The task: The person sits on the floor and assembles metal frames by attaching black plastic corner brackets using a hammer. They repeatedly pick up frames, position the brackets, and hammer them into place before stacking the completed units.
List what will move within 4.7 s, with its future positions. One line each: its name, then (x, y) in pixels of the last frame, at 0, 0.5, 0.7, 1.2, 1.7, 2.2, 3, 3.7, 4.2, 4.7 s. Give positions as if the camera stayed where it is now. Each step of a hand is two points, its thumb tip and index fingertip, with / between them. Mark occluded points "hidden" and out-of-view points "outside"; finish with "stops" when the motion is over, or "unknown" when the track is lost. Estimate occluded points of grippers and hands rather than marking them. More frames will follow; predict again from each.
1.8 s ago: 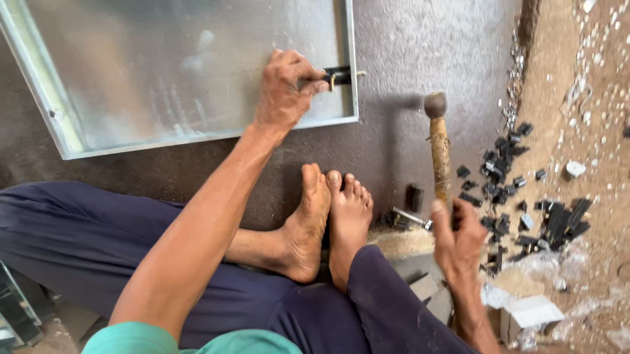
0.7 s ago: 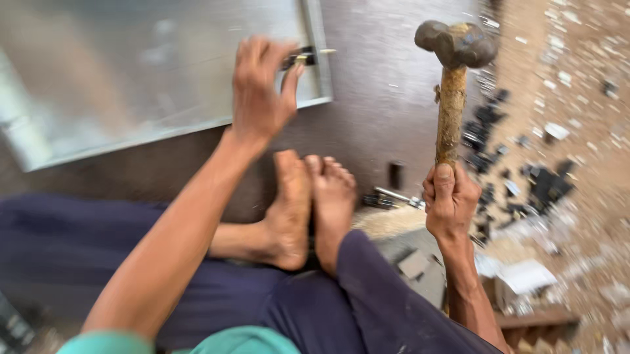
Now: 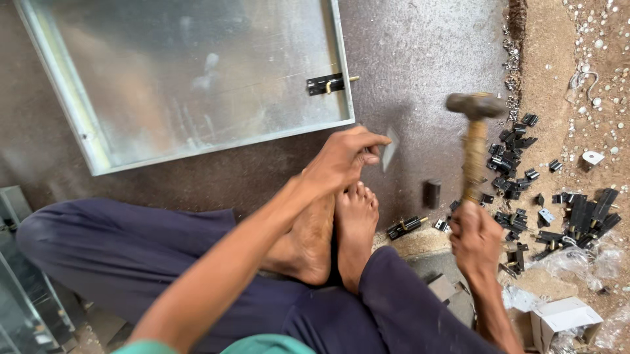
wooden-handled hammer: (475, 148) (450, 165) (442, 169) (546, 81) (392, 102) (551, 184) (503, 90) (388, 102) (457, 190) (457, 190)
black latch bracket with brass bolt: (328, 85) (328, 85) (328, 85) (328, 85) (328, 85) (328, 85) (328, 85) (328, 85) (363, 58) (365, 62)
thick dark steel cylinder punch: (431, 194) (377, 98) (347, 46) hidden hidden hidden (341, 54) (337, 57) outside outside
thin silver metal punch: (388, 152) hidden hidden hidden hidden hidden (421, 211) stops
left hand: (377, 167)/(395, 151) (413, 126)/(407, 118) (365, 67)/(375, 51) (342, 58)/(347, 45) (343, 58)/(347, 49) (456, 182)/(453, 181) (344, 62)/(347, 43) (345, 53)/(351, 38) (348, 73)/(344, 59) (342, 85)/(337, 66)
right hand: (463, 203)/(450, 218) (440, 207)/(429, 225) (445, 219)/(433, 234) (471, 178)/(452, 191) (418, 167)/(423, 184) (511, 244)/(490, 258) (473, 187)/(455, 205) (416, 166)/(420, 171) (515, 124)/(510, 138) (538, 63)/(536, 63)

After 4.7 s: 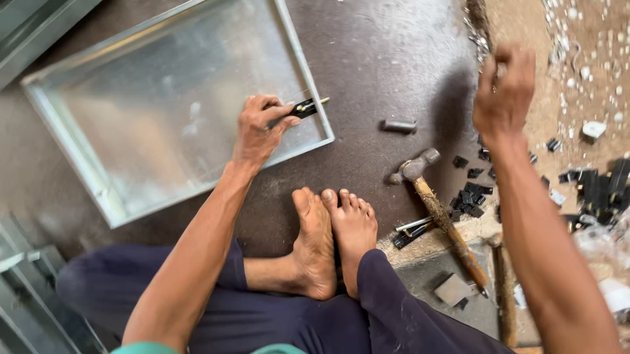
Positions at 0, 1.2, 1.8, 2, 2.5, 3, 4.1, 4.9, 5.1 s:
wooden-handled hammer: (433, 206) (419, 187) (347, 142) (354, 135) (361, 120) (494, 152) (420, 193) (429, 214) (429, 214)
rectangular sheet-metal frame: (182, 103) (161, 123) (126, 133) (117, 131) (45, 144) (45, 144) (45, 144) (185, 93) (169, 104)
black latch bracket with brass bolt: (300, 110) (235, 107) stops
left hand: (298, 126)/(290, 110) (276, 155)/(269, 145) (275, 152)/(271, 146) (277, 153)/(271, 146) (266, 114)/(261, 114) (276, 90)/(269, 88) (274, 113)/(252, 91) (183, 173)/(199, 180) (237, 170)/(223, 161)
right hand: (490, 69)/(489, 69) (419, 238)/(432, 234) (344, 191)/(355, 204) (350, 196)/(360, 213) (348, 192)/(355, 206) (374, 207)/(361, 203) (407, 234)/(426, 223) (379, 171)/(374, 153) (571, 176)/(598, 159)

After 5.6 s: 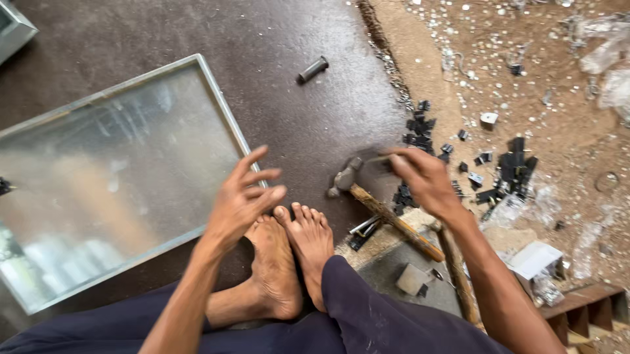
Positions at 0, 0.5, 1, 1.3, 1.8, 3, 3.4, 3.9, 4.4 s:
wooden-handled hammer: (379, 210) (379, 210) (379, 210) (379, 210) (379, 210) (291, 129) (264, 122) (411, 117) (349, 126)
black latch bracket with brass bolt: (384, 159) (176, 138) (171, 121) (168, 119) (168, 115) (190, 117) (188, 121) (178, 109) (178, 109)
thin silver metal punch: (364, 224) (364, 224) (364, 224) (364, 224) (364, 224) (364, 224) (364, 224) (297, 172) (213, 106)
left hand: (274, 197)/(259, 162) (179, 151)/(158, 131) (165, 123)/(168, 124) (161, 126)/(153, 120) (160, 126)/(150, 117) (178, 122)/(172, 127) (179, 129)/(175, 131) (340, 239)/(345, 233) (201, 127)/(200, 116)
right hand: (409, 157)/(397, 156) (385, 78)/(392, 85) (289, 98)/(292, 98) (194, 95)/(193, 90) (180, 121)/(191, 117) (265, 177)/(277, 182) (252, 164)/(274, 176) (376, 171)/(375, 187) (337, 186)/(337, 188)

